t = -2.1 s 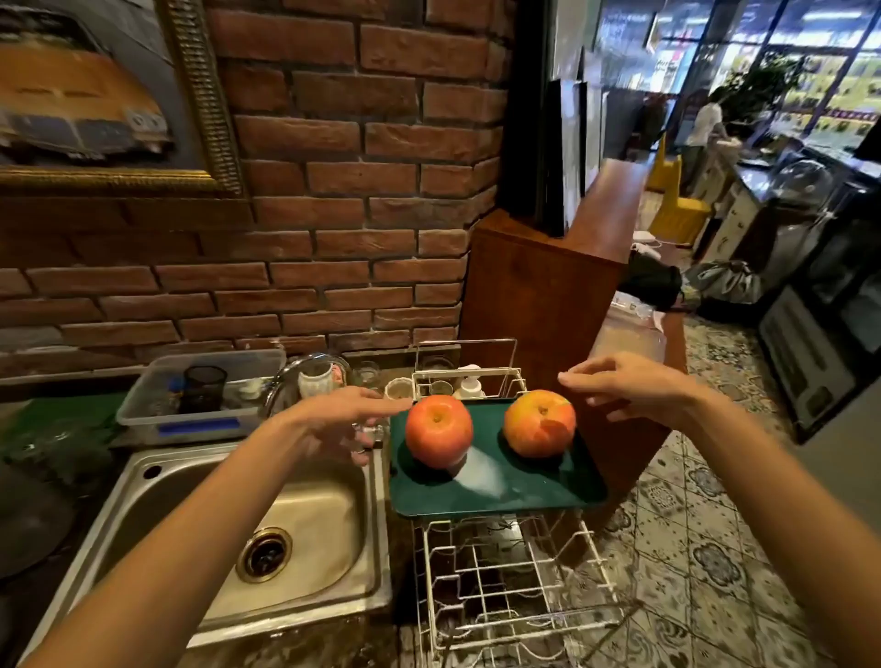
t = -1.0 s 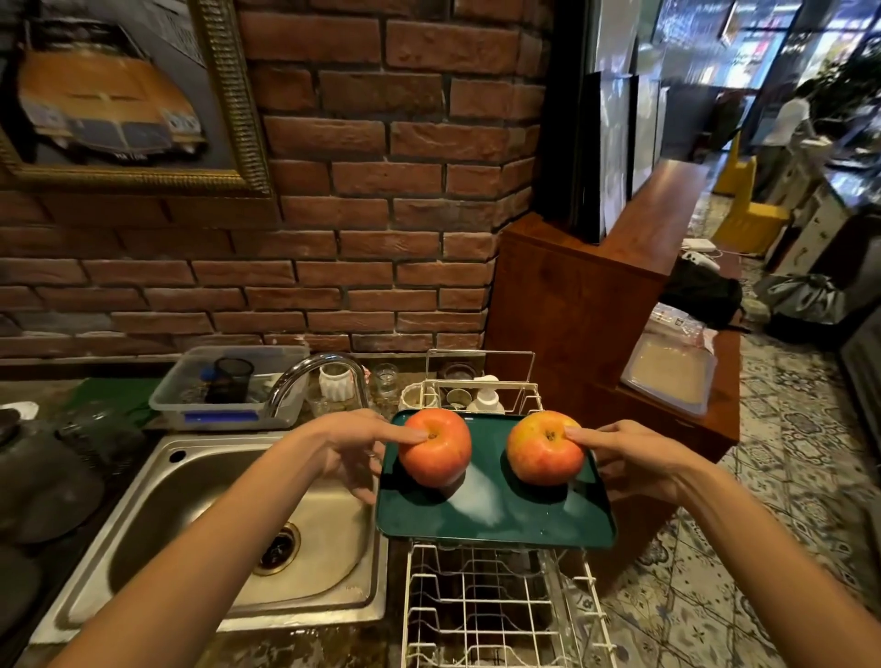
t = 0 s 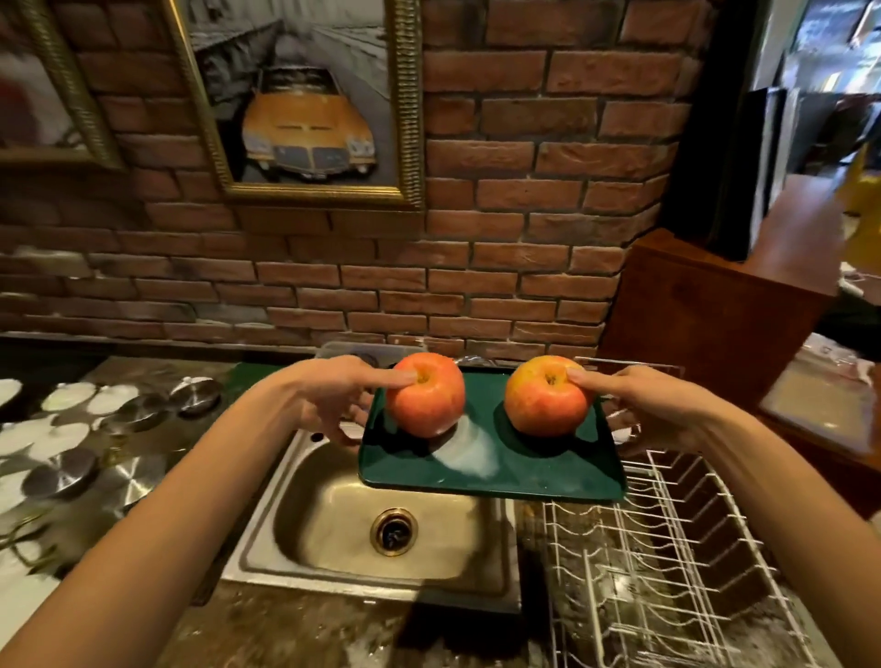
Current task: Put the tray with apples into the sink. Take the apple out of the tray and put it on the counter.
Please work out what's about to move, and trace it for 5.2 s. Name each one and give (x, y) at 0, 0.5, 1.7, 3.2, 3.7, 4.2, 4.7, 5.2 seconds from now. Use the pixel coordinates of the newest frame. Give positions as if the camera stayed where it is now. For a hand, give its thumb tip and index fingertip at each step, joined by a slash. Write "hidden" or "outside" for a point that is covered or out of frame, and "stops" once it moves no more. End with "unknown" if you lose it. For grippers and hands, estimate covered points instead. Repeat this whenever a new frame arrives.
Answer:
dark green tray: (490, 435) (374, 469) (387, 509) (391, 522) (395, 530) stops
red apple: (425, 394) (314, 433) (352, 485) (357, 499) (362, 502) (360, 488) (329, 459) (219, 493)
red and yellow apple: (546, 397) (421, 437) (419, 497) (416, 503) (414, 509) (415, 499) (396, 467) (310, 471)
left hand: (419, 388)/(404, 393) (306, 430)/(307, 434) (347, 488)/(338, 473) (356, 511)/(348, 479) (370, 530)/(363, 490) (369, 513)/(358, 480) (348, 486)/(329, 449) (253, 517)/(219, 475)
right hand: (569, 383)/(575, 402) (431, 427)/(461, 442) (423, 486)/(451, 486) (419, 511)/(436, 482) (405, 535)/(413, 493) (406, 523)/(417, 487) (385, 489)/(403, 451) (304, 503)/(317, 447)

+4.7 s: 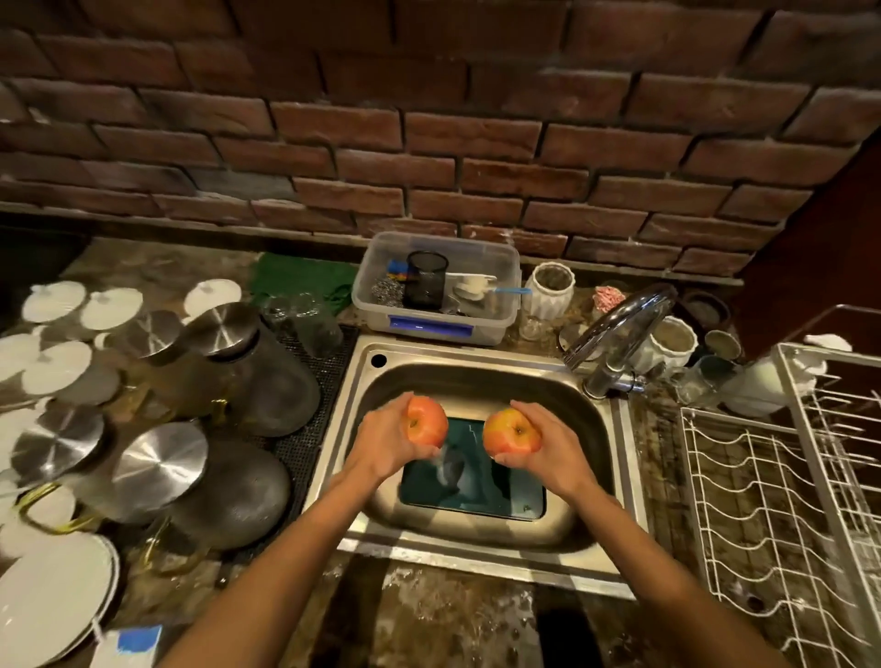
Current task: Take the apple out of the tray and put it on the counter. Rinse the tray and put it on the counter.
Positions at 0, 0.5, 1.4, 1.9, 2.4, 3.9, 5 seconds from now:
red apple: (423, 423) (330, 459) (256, 624) (262, 618) (304, 627) stops
red and yellow apple: (511, 434) (435, 450) (321, 598) (328, 590) stops
left hand: (446, 454)/(409, 393) (345, 528)/(282, 454) outside/(186, 650) outside/(190, 631) (257, 556)/(210, 497) (445, 432)/(432, 409) (417, 457)/(404, 455)
right hand: (495, 460)/(510, 404) (413, 510)/(417, 423) outside/(288, 590) outside/(309, 555) (317, 552)/(339, 450) (642, 366)/(633, 380) (554, 452)/(547, 453)

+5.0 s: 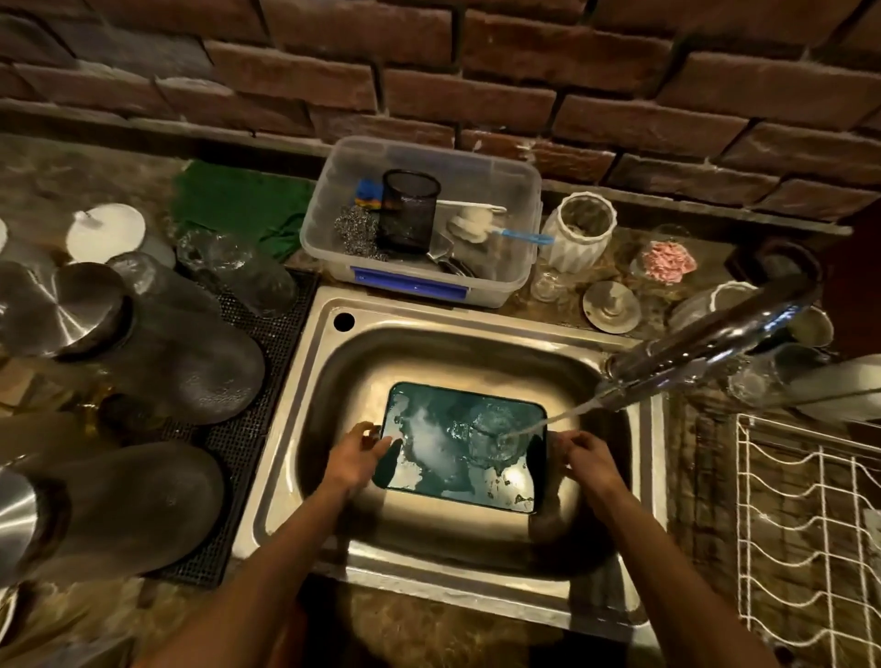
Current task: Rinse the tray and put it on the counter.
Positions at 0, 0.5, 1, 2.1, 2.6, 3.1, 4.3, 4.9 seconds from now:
dark green tray: (463, 446) (464, 448) (499, 442) (491, 432) (516, 455) (463, 439) (456, 439) (497, 430)
left hand: (391, 442)/(377, 433) (378, 446)/(389, 435) (394, 475)/(404, 462) (371, 446)/(371, 442) (394, 469)/(395, 468) (362, 428)/(357, 425) (356, 416)/(365, 418) (383, 452)/(381, 443)
right hand: (560, 442)/(551, 444) (549, 460)/(538, 463) (597, 422)/(585, 421) (610, 434)/(600, 405) (632, 443)/(614, 429) (564, 457)/(548, 452) (558, 479)/(536, 470) (600, 431)/(592, 400)

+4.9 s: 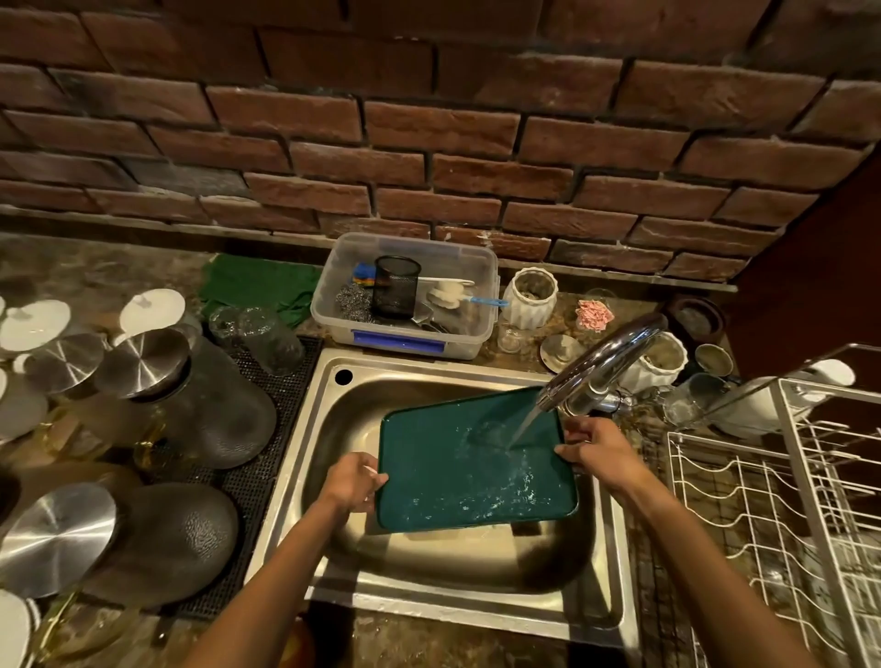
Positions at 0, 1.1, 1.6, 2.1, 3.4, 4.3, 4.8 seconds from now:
dark green tray: (476, 461) (468, 456) (454, 481) (469, 479) (475, 526) (509, 615) outside
left hand: (379, 484)/(378, 474) (374, 471)/(381, 470) (368, 472)/(375, 469) (375, 493)/(381, 488) (367, 529)/(377, 544) (381, 662)/outside outside
right hand: (558, 452)/(550, 428) (557, 453)/(549, 420) (546, 481)/(536, 484) (564, 468)/(553, 448) (585, 544)/(578, 557) outside/(658, 647) outside

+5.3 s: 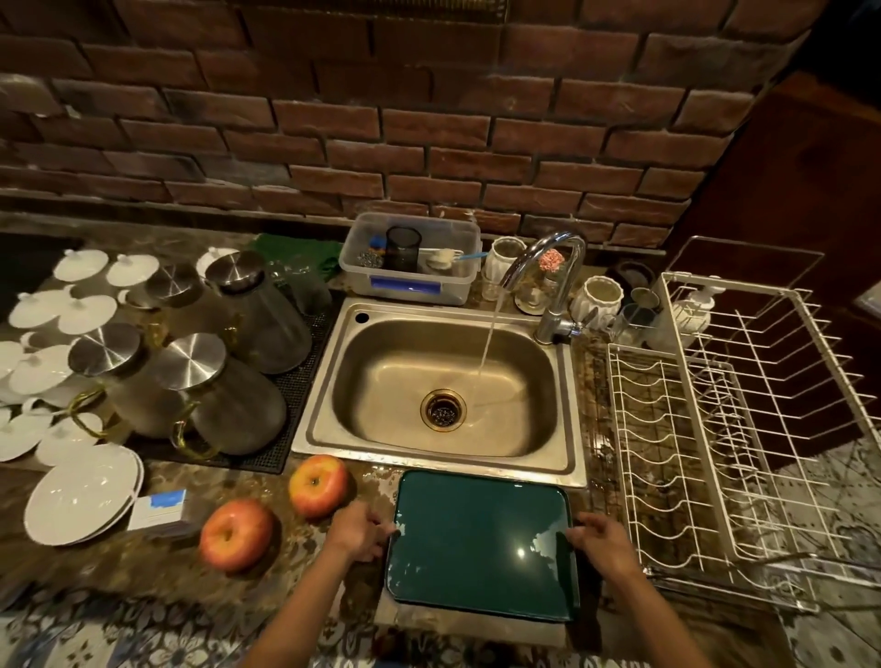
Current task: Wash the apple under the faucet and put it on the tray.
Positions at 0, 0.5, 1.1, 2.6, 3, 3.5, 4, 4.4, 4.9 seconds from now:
red and yellow apple: (319, 486) (319, 486) (323, 487) (488, 348) (482, 346) (483, 345) (493, 349) (493, 343) (491, 341)
left hand: (387, 530)/(385, 535) (297, 467)/(292, 444) (307, 486)/(323, 466) (477, 314)/(490, 332) (479, 318)/(493, 334) (483, 316)/(492, 311) (493, 305)/(492, 302) (486, 304)/(489, 309) (497, 306)/(498, 295)
right hand: (570, 539)/(576, 522) (373, 462)/(378, 433) (321, 486)/(327, 457) (488, 330)/(492, 314) (475, 323)/(477, 315) (490, 307)/(482, 314) (498, 313)/(490, 319) (505, 320)/(507, 317) (500, 315)/(490, 315)

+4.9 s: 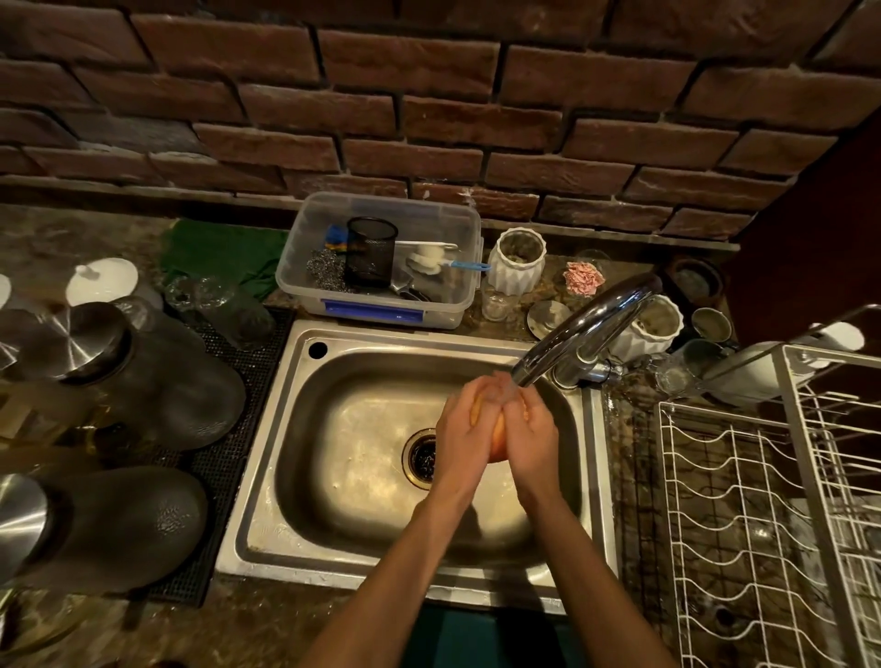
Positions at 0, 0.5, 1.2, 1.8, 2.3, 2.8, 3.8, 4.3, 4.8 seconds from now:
left hand: (503, 384)/(505, 370) (477, 382)/(481, 367) (499, 404)/(482, 368) (483, 387)/(487, 374) (482, 383)/(490, 369) (498, 378)/(506, 373) (491, 398)/(496, 380) (474, 384)/(476, 371) (486, 387)/(494, 375)
right hand: (508, 389)/(493, 383) (492, 377)/(477, 381) (492, 382)/(471, 387) (499, 397)/(485, 380) (502, 382)/(487, 378) (512, 387)/(503, 380) (504, 386)/(494, 384) (510, 393)/(492, 392) (504, 396)/(497, 383)

